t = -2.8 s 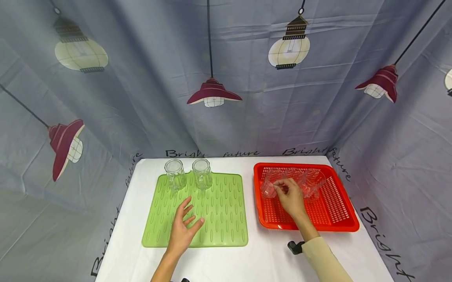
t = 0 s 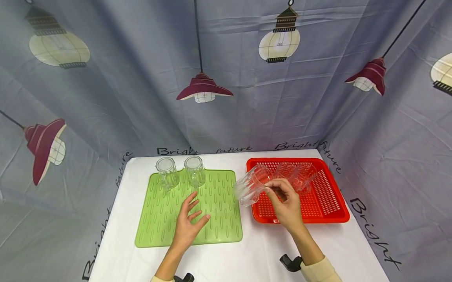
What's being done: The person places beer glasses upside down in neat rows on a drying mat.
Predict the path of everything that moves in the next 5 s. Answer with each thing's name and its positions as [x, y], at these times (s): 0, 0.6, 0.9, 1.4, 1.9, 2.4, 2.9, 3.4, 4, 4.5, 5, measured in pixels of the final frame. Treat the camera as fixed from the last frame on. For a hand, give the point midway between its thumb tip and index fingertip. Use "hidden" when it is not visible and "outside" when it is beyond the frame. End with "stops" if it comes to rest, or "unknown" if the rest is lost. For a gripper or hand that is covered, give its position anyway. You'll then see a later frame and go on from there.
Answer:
clear glass beer mug: [252, 185] [240, 189] [235, 192] [230, 193] [226, 194] [224, 195] stops
left hand: [208, 203] [215, 205] [221, 205] [223, 201] [224, 201] [222, 202] [218, 202] [214, 200] [213, 198] stops
right hand: [271, 189] [261, 193] [257, 195] [253, 196] [251, 197] [250, 198] [253, 195] [253, 193] [253, 198] [252, 206] [250, 210]

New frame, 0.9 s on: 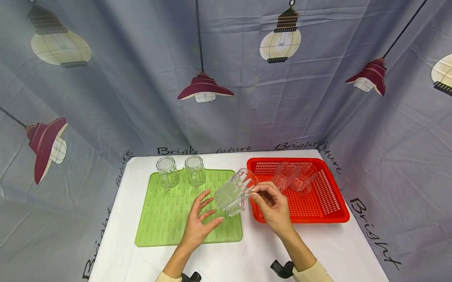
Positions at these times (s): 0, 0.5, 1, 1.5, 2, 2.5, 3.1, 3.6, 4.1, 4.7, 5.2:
clear glass beer mug: [235, 191] [230, 192] [226, 194] [225, 195] [224, 194] [223, 195] [226, 197] [224, 196] [223, 196] [222, 188] [218, 178]
left hand: [222, 204] [223, 200] [224, 201] [222, 202] [219, 202] [214, 200] [214, 198] [213, 195] [216, 195] [217, 185] [217, 175]
right hand: [258, 195] [253, 196] [251, 197] [251, 197] [254, 195] [254, 193] [254, 198] [253, 206] [250, 209] [257, 209] [269, 209]

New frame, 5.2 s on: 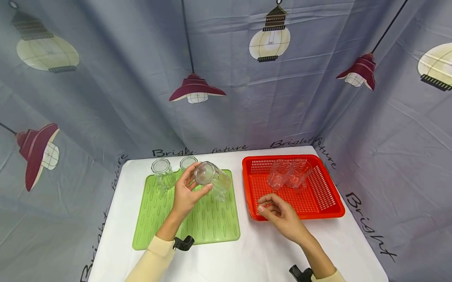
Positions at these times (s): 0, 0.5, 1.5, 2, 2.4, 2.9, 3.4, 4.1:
clear glass beer mug: [213, 178] [214, 173] [220, 171] stops
left hand: [211, 174] [215, 170] [224, 166] [227, 169] [228, 171] [227, 171] [227, 168] [226, 165]

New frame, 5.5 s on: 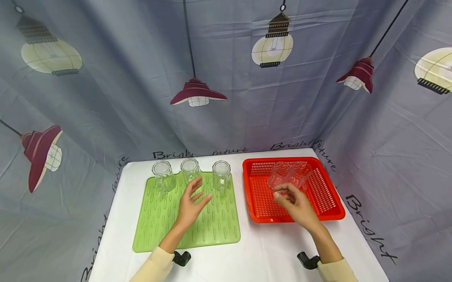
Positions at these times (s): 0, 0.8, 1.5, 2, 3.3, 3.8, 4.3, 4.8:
clear glass beer mug: [278, 175] [278, 175] [278, 175] [278, 177] [277, 181] [279, 180] [277, 180] [270, 180]
left hand: [211, 186] [200, 196] [194, 200] [191, 203] [193, 205] [195, 205] stops
right hand: [281, 193] [288, 183] [286, 178] [286, 178] [289, 178] [292, 178] [291, 179] [284, 183]

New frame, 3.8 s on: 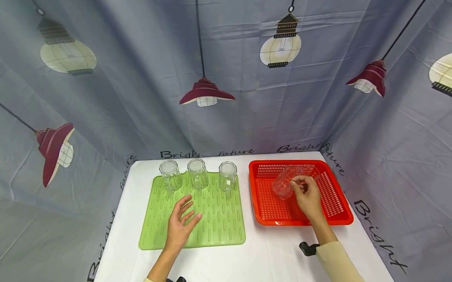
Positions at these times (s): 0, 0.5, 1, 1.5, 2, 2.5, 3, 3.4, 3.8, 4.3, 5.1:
clear glass beer mug: [285, 183] [284, 183] [277, 182] [268, 186] [258, 193] [247, 200] [237, 204] [235, 203] [233, 204] [233, 203] [234, 201]
left hand: [201, 205] [203, 205] [203, 205] [206, 205] [210, 206] [219, 210] [226, 211] [230, 210] [231, 212] [231, 211] [225, 207]
right hand: [299, 181] [298, 182] [291, 186] [280, 191] [270, 198] [263, 204] [254, 208] [253, 208] [254, 209] [255, 207] [263, 202]

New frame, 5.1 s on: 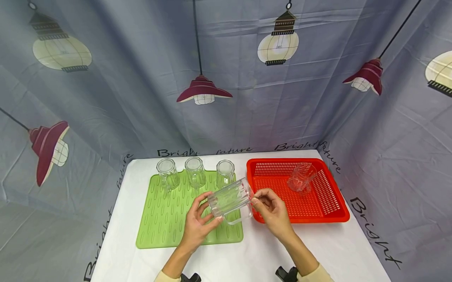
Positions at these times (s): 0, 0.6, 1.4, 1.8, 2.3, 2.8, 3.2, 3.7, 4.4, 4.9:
clear glass beer mug: [230, 199] [228, 200] [209, 200] [190, 198] [177, 196] [169, 196] [167, 199] [168, 200] [171, 201] [172, 201]
left hand: [222, 205] [215, 201] [200, 199] [186, 195] [174, 191] [170, 191] [170, 193] [172, 194] [180, 195] [180, 193]
right hand: [260, 200] [257, 204] [261, 202] [267, 203] [269, 203] [270, 203] [273, 203] [274, 203] [275, 202] [282, 200]

